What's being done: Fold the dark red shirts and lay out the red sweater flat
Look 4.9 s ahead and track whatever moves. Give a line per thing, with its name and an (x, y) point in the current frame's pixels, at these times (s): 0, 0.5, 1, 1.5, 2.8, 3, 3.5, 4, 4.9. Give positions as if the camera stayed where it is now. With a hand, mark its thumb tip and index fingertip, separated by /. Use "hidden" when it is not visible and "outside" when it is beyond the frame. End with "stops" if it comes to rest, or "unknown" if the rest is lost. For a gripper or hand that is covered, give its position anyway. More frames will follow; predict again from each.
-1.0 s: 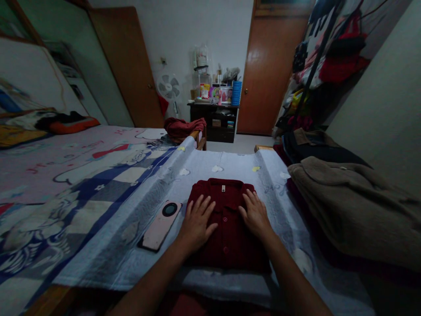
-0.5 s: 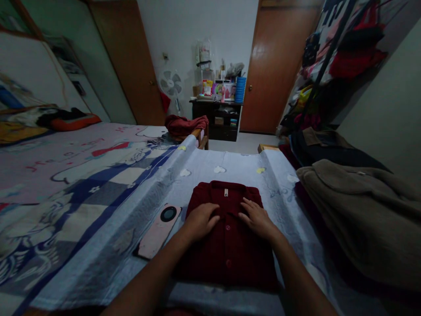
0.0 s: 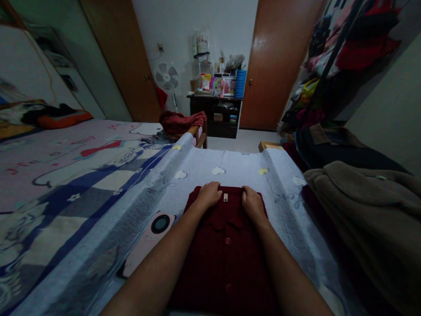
left hand: (220, 191)/(221, 187) (219, 192)/(222, 187) (221, 187)/(222, 190) (219, 189)/(223, 186) (223, 198)/(225, 187) (222, 199)/(224, 187) (222, 200)/(225, 188) (222, 199)/(228, 198) (219, 194)/(222, 194)
right hand: (245, 191)/(242, 186) (242, 195)/(241, 189) (242, 196)/(240, 189) (242, 195)/(240, 188) (243, 199)/(238, 191) (243, 199)/(238, 198) (243, 200)/(240, 199) (243, 200)/(237, 195) (244, 200)/(239, 191)

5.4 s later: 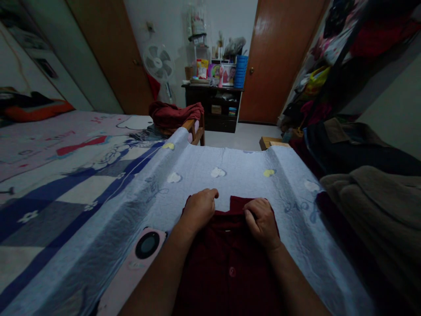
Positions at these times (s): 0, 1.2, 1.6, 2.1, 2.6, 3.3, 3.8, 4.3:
left hand: (211, 200)/(219, 198) (197, 194)/(201, 196) (191, 213)/(201, 208) (204, 205)/(204, 210) (204, 208)/(208, 205) (204, 215)/(207, 210) (207, 197)/(209, 199) unknown
right hand: (247, 211)/(244, 215) (247, 211)/(247, 219) (248, 209)/(247, 215) (248, 209)/(246, 213) (256, 199)/(246, 190) (253, 216)/(246, 201) (241, 197)/(239, 200) (243, 205)/(236, 207)

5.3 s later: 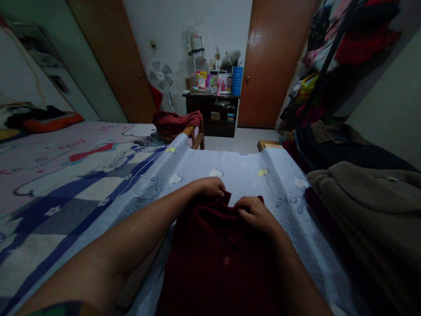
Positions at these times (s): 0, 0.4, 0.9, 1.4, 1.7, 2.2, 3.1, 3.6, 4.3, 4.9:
left hand: (222, 199)/(222, 200) (221, 200)/(226, 198) (220, 204)/(225, 206) (220, 197)/(225, 198) (221, 198)/(226, 198) (222, 199)/(226, 199) (224, 206)/(230, 205) (227, 204)/(229, 203) (226, 199)/(230, 197) (228, 198)/(230, 196)
right hand: (241, 212)/(232, 213) (240, 206)/(232, 207) (237, 193)/(233, 195) (242, 205)/(236, 208) (243, 215)/(234, 217) (243, 214)/(234, 216) (245, 214)/(234, 216) (245, 212)/(235, 211) (252, 212)/(242, 192) (251, 210)/(243, 192)

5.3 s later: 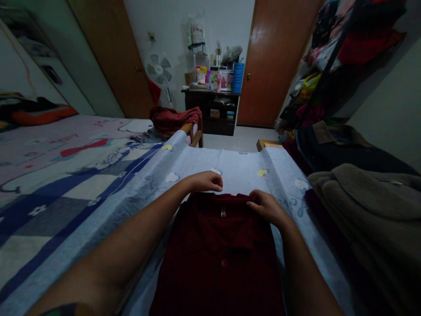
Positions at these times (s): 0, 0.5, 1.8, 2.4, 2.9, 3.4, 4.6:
left hand: (221, 192)/(221, 191) (213, 199)/(212, 196) (211, 217)/(217, 204) (216, 242)/(218, 219) (212, 247)/(217, 245) (214, 217)/(208, 199) (227, 221)/(229, 203)
right hand: (249, 203)/(248, 201) (259, 215)/(244, 196) (253, 209)/(249, 204) (239, 240)/(238, 234) (248, 243)/(242, 243) (240, 220)/(249, 203) (237, 225)/(249, 206)

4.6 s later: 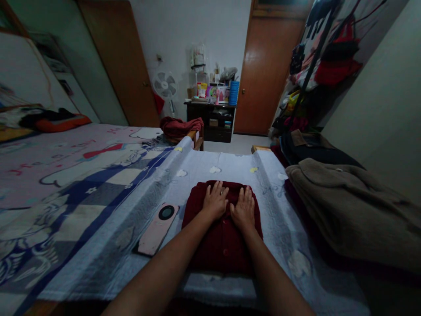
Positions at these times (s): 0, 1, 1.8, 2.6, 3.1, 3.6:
left hand: (226, 200)/(227, 188) (213, 208)/(209, 192) (195, 214)/(187, 197) (195, 210)/(203, 211) (197, 210)/(204, 207) (195, 211)/(200, 208)
right hand: (233, 204)/(242, 190) (234, 214)/(241, 198) (253, 216)/(258, 205) (249, 219)/(249, 212) (251, 222)/(249, 204) (253, 224)/(248, 197)

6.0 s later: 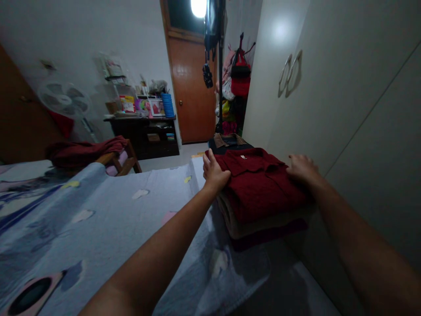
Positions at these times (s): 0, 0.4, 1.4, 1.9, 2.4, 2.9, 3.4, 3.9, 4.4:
left hand: (228, 173)/(213, 149) (258, 180)/(251, 170) (226, 171)/(227, 163) (143, 245)/(142, 229) (134, 255)/(131, 240) stops
right hand: (284, 167)/(283, 157) (253, 171)/(255, 163) (256, 167)/(258, 159) (159, 252)/(158, 236) (155, 251)/(158, 235) (155, 250)/(159, 235) (155, 251)/(159, 236) (160, 247)/(160, 234) (221, 194)/(224, 182)

